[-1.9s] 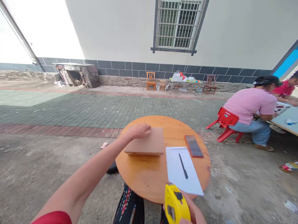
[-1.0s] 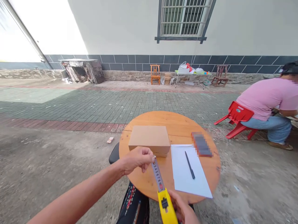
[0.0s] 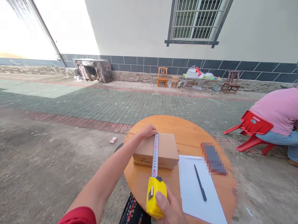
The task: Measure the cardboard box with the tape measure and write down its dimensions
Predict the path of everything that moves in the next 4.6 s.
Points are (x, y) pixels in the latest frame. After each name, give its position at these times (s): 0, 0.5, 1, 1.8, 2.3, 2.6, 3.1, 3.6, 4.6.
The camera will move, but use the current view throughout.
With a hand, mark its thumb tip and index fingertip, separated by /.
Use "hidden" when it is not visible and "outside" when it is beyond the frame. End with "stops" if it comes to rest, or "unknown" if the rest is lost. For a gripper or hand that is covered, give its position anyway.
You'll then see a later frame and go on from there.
yellow tape measure: (156, 197) (156, 197) (170, 179) (151, 134) stops
brown cardboard box: (156, 151) (156, 151) (156, 151) (156, 151) (146, 143) stops
black pen: (200, 183) (200, 183) (200, 183) (200, 183) (200, 183) (200, 183) (200, 203) outside (227, 193)
left hand: (159, 132)/(157, 131) (156, 129)/(156, 131) (130, 185)/(132, 171) (135, 167)/(129, 154) unknown
right hand: (158, 190)/(152, 186) (154, 198)/(156, 179) (167, 191)/(169, 162) (173, 145)/(176, 138) (166, 146)/(162, 143) (201, 170)/(199, 174) (208, 219)/(200, 205) outside (218, 186)/(214, 181)

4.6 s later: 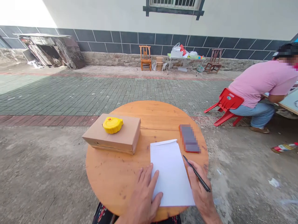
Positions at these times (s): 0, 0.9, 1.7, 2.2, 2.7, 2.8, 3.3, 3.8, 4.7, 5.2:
black pen: (197, 174) (174, 148) (169, 147) stops
left hand: (156, 191)/(159, 173) (159, 166)/(161, 167) (159, 170)/(161, 165) (157, 166)/(159, 165) (157, 166)/(160, 164) stops
right hand: (189, 168)/(187, 162) (166, 146)/(164, 148) (163, 147)/(162, 152) stops

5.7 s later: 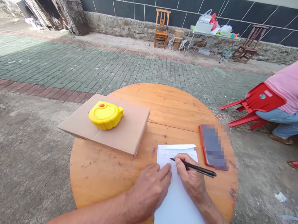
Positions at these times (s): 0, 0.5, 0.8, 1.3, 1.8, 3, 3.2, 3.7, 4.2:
black pen: (193, 167) (196, 168) (196, 167) (194, 167) (194, 166) (195, 166) (196, 166) (201, 166) (198, 166)
right hand: (177, 157)/(174, 163) (179, 158)/(176, 163) (179, 157)/(177, 163) (178, 157)/(176, 164) (178, 157)/(175, 163) (180, 157)/(177, 163) (180, 157)/(177, 163) stops

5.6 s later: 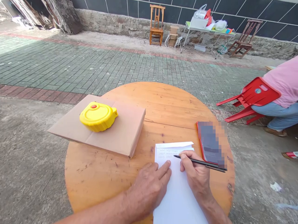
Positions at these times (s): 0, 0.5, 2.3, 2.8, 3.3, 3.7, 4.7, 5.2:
yellow tape measure: (98, 116) (98, 116) (98, 116) (98, 116) (98, 113) outside hidden hidden
brown cardboard box: (100, 128) (100, 128) (100, 128) (100, 128) (92, 141) (77, 209) outside outside
black pen: (199, 162) (195, 184) (188, 209) stops
left hand: (162, 180)/(170, 174) (164, 179)/(168, 176) outside/(101, 217) (39, 218)/(45, 187) (61, 112)/(82, 109) (30, 221)/(49, 175) unknown
right hand: (182, 154)/(180, 160) (189, 168)/(182, 157) unknown

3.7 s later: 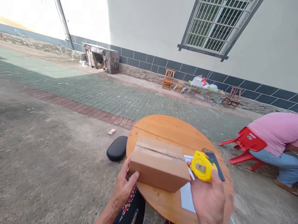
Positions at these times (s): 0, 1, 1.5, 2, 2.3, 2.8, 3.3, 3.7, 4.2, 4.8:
yellow tape measure: (202, 166) (215, 213) outside (196, 157) (197, 157) (203, 158) (209, 162) (216, 166) (184, 206) (170, 215)
brown cardboard box: (159, 165) (166, 170) stops

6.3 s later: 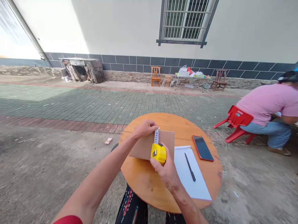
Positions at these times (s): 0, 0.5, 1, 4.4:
yellow tape measure: (158, 154) (159, 136) (157, 154) (151, 130)
left hand: (158, 127)/(156, 130) (156, 125)/(155, 124) (157, 124)/(155, 123) unknown
right hand: (153, 158)/(160, 144) (153, 132)/(155, 135) (147, 157)/(153, 148) (155, 136)/(151, 128)

